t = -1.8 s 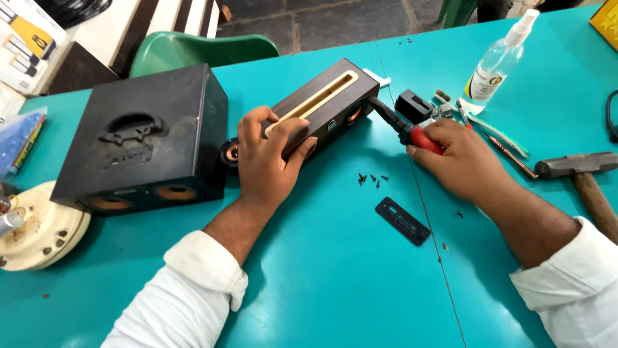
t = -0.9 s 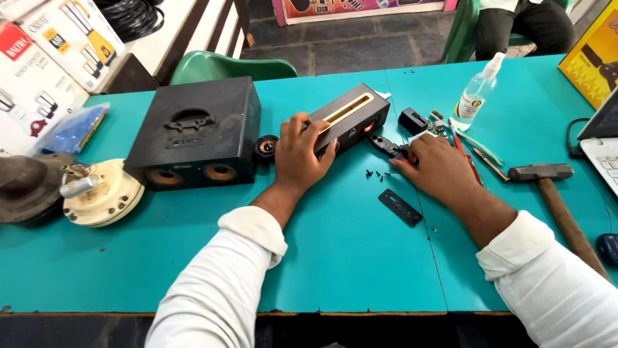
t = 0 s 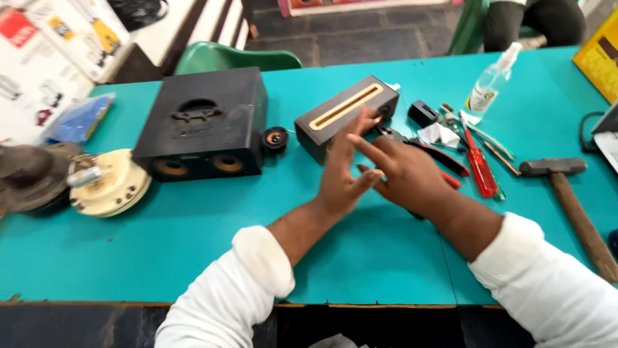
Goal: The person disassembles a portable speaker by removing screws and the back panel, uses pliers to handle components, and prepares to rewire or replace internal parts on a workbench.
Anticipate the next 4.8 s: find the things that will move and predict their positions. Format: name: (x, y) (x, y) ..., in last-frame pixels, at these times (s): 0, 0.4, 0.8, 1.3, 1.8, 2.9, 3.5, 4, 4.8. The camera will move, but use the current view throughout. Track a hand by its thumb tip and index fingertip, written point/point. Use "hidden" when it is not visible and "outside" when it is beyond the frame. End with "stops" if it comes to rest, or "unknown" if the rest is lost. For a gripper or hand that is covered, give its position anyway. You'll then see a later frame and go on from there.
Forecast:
red and black handled pliers: (419, 151) (419, 151) (419, 151) (419, 151) (419, 151) (419, 151) (419, 151) (406, 137) (410, 143)
left hand: (378, 174)/(364, 117) (387, 167)/(404, 138) (392, 173)/(396, 143) (387, 176)/(383, 133) (370, 175)/(380, 150) (386, 172)/(408, 169) (388, 185)/(406, 189) (360, 148)/(372, 121) (337, 132)/(315, 103)
right hand: (367, 177)/(351, 137) (356, 190)/(338, 161) (352, 195)/(341, 157) (355, 216)/(339, 164) (377, 151)/(365, 126) (347, 182)/(349, 147) (349, 182)/(355, 166) (389, 144)/(401, 131) (416, 157)/(428, 149)

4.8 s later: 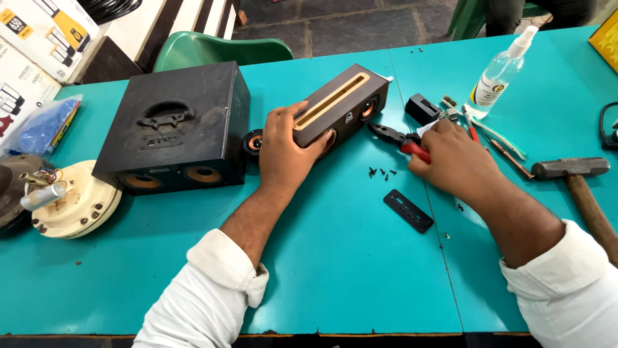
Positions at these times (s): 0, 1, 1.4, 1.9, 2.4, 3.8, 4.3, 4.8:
small dark wooden speaker with tan slot: (334, 110) (327, 95) (334, 93) (324, 98) (330, 96) (330, 99) (331, 98) (324, 95)
red and black handled pliers: (409, 145) (411, 141) (408, 140) (403, 128) (401, 140) (413, 130) (408, 122) (418, 123)
left hand: (329, 136)/(304, 104) (325, 124)/(288, 109) (330, 128)/(292, 111) (325, 126)/(286, 111) (327, 127)/(285, 113) (328, 129)/(287, 112) (329, 130)/(287, 112) (323, 125)/(279, 112)
right hand: (416, 161)/(429, 151) (428, 137)/(415, 139) (421, 138)/(409, 141) (415, 153)/(423, 143) (411, 149)/(407, 153) (421, 137)/(417, 140) (419, 144)/(427, 136) (420, 143)/(422, 140)

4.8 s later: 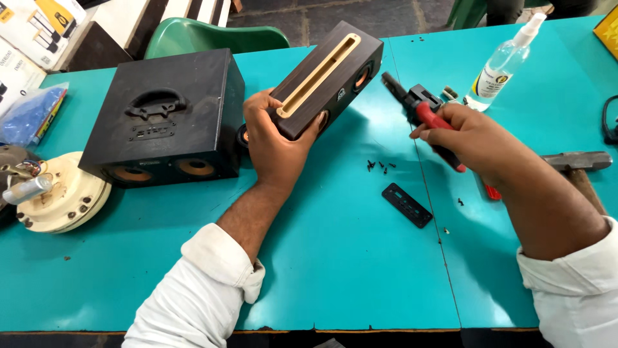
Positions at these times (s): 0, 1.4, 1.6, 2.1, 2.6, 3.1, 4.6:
small dark wooden speaker with tan slot: (324, 83) (326, 89) (325, 92) (327, 93) (364, 101) stops
red and black handled pliers: (422, 113) (447, 119) (439, 120) (416, 125) (439, 146) stops
left hand: (323, 116)/(277, 100) (324, 120)/(282, 102) (324, 120)/(283, 102) (326, 121)/(284, 104) (350, 140)/(308, 120) stops
right hand: (422, 135)/(423, 132) (412, 157)/(430, 138) (410, 157)/(428, 141) (407, 132)/(420, 124) (414, 113)/(404, 123) (414, 113)/(405, 118) (416, 115)/(418, 116)

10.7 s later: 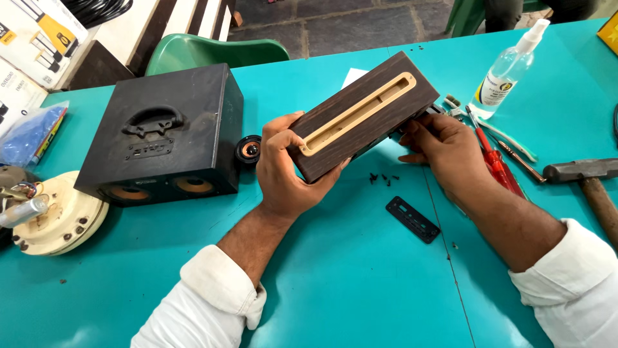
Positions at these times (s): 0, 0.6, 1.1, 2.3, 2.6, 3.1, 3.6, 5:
small dark wooden speaker with tan slot: (360, 116) (360, 115) (363, 115) (362, 116) (361, 118) (341, 106) (362, 116) (366, 117)
left hand: (348, 157)/(303, 139) (348, 155)/(301, 138) (346, 156)/(303, 136) (348, 156)/(304, 137) (348, 155)/(304, 136) (334, 142)/(285, 127) (349, 155)/(304, 136) (352, 158)/(309, 140)
right hand: (413, 125)/(405, 129) (418, 117)/(401, 129) (411, 128)/(410, 127) (407, 133)/(412, 127) (409, 129)/(407, 132) (398, 160)/(404, 154) (399, 133)/(388, 143) (397, 146)/(396, 139)

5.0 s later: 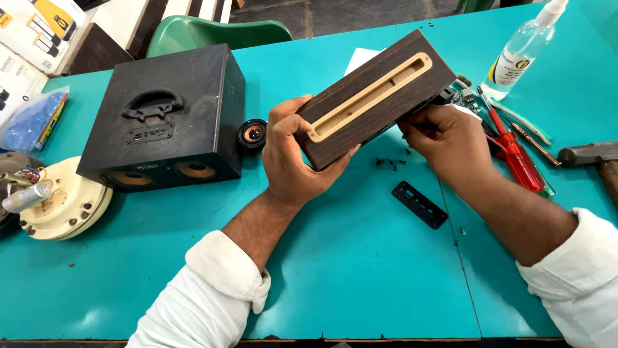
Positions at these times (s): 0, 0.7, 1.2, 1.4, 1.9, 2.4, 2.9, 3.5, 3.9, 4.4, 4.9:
small dark wooden speaker with tan slot: (373, 100) (373, 99) (372, 101) (370, 102) (374, 102) (369, 103) (371, 103) (374, 105) (370, 102) (356, 93) (342, 100)
left hand: (358, 143)/(312, 123) (358, 143)/(311, 124) (359, 144)/(310, 126) (357, 143)/(309, 124) (359, 144)/(311, 124) (355, 143)/(309, 122) (358, 143)/(312, 122) (359, 146)/(314, 125) (355, 143)/(312, 124) (347, 131)/(298, 111) (338, 125)/(292, 106)
right hand: (404, 131)/(404, 124) (404, 125)/(396, 128) (405, 130)/(402, 125) (406, 123)/(397, 130) (407, 136)/(410, 126) (403, 128)/(399, 126) (405, 129)/(397, 130) (403, 137)/(409, 131) (401, 135)/(402, 129) (406, 140)/(415, 135) (407, 151)/(391, 141)

